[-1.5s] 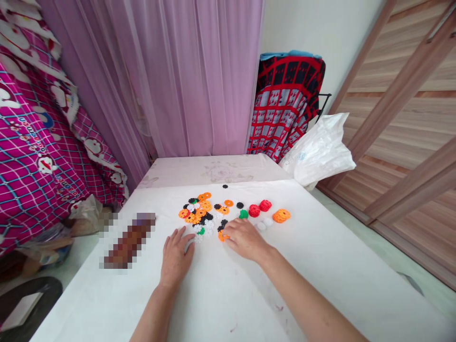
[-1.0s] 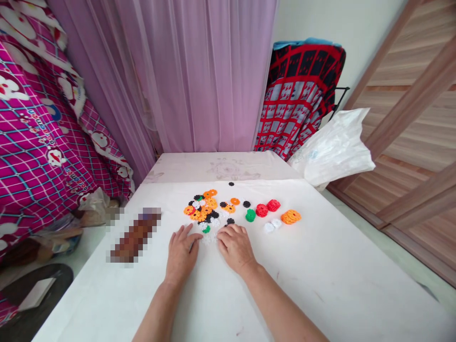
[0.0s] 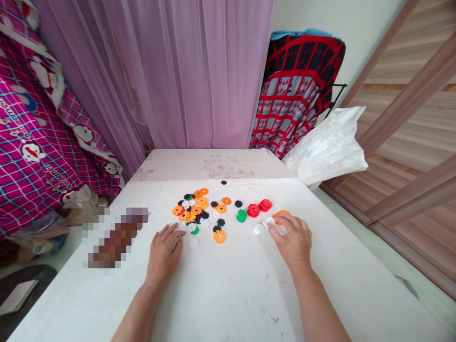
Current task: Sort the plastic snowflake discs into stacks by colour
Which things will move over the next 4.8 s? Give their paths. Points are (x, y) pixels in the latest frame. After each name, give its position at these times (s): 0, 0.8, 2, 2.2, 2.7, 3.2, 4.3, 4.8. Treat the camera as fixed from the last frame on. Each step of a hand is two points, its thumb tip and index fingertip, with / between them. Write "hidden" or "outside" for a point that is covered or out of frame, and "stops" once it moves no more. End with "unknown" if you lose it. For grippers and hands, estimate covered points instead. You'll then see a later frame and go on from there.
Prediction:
white snowflake disc: (195, 242) (195, 242) (194, 243) (193, 244) (242, 233) (241, 234) hidden hidden
white snowflake disc: (182, 227) (182, 227) (182, 227) (182, 227) (182, 227) hidden (241, 236) (242, 233)
left hand: (178, 239)/(184, 235) (178, 239)/(183, 234) (177, 239)/(183, 234) (177, 239)/(184, 234) (181, 238)/(185, 228) (189, 243)/(190, 236) (221, 242)/(221, 242) (217, 243)/(219, 241)
right hand: (269, 223)/(271, 221) (265, 226)/(263, 224) (195, 247)/(197, 239) (195, 248)/(197, 240) (243, 236)/(245, 235) (246, 245)/(243, 245) (244, 239)/(244, 238) (248, 236)/(245, 235)

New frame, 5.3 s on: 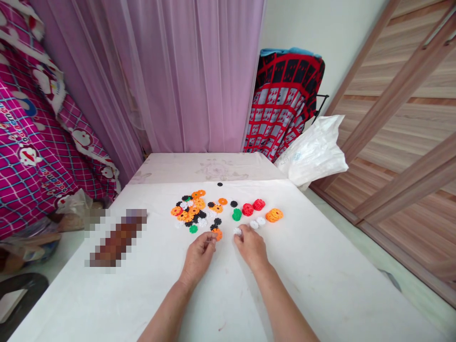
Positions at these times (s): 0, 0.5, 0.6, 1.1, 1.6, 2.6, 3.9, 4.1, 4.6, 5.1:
black snowflake disc: (219, 184) (219, 184) (219, 184) (219, 184) (218, 184) (235, 199) hidden hidden (234, 205) hidden
black snowflake disc: (211, 204) (211, 204) (211, 204) (211, 204) (211, 204) (211, 204) (210, 205) (210, 204) (235, 198) (233, 203)
left hand: (216, 241)/(217, 239) (194, 232)/(195, 230) (186, 228)/(187, 226) (174, 216)/(174, 214) stops
right hand: (239, 235)/(238, 232) (241, 237)/(238, 231) (242, 237)/(238, 232) (249, 198)/(246, 200) (223, 188)/(223, 185) (238, 203)/(237, 201) (212, 209)/(211, 207) (212, 207)/(210, 206) (238, 202)/(231, 197) (237, 204)/(231, 199)

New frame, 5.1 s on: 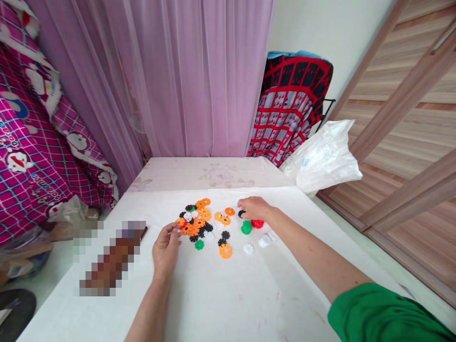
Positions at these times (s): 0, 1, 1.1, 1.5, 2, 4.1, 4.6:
black snowflake disc: (225, 235) (225, 235) (225, 235) (224, 236) (245, 205) (242, 214) (242, 214)
right hand: (245, 214)/(238, 208) (243, 209)/(239, 210) (236, 217)/(231, 219) (228, 241)/(225, 233) (248, 210)/(245, 205) unknown

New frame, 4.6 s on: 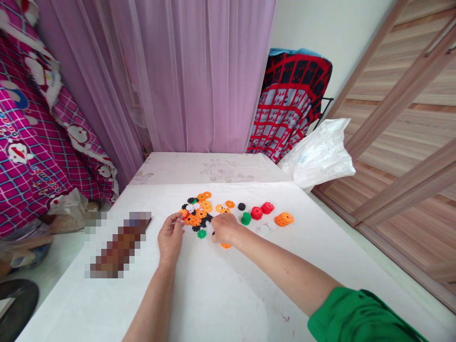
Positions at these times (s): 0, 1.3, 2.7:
black snowflake disc: (214, 233) (242, 204) (242, 206)
right hand: (215, 242)/(216, 233) (247, 205)/(242, 200) (251, 206)/(239, 202)

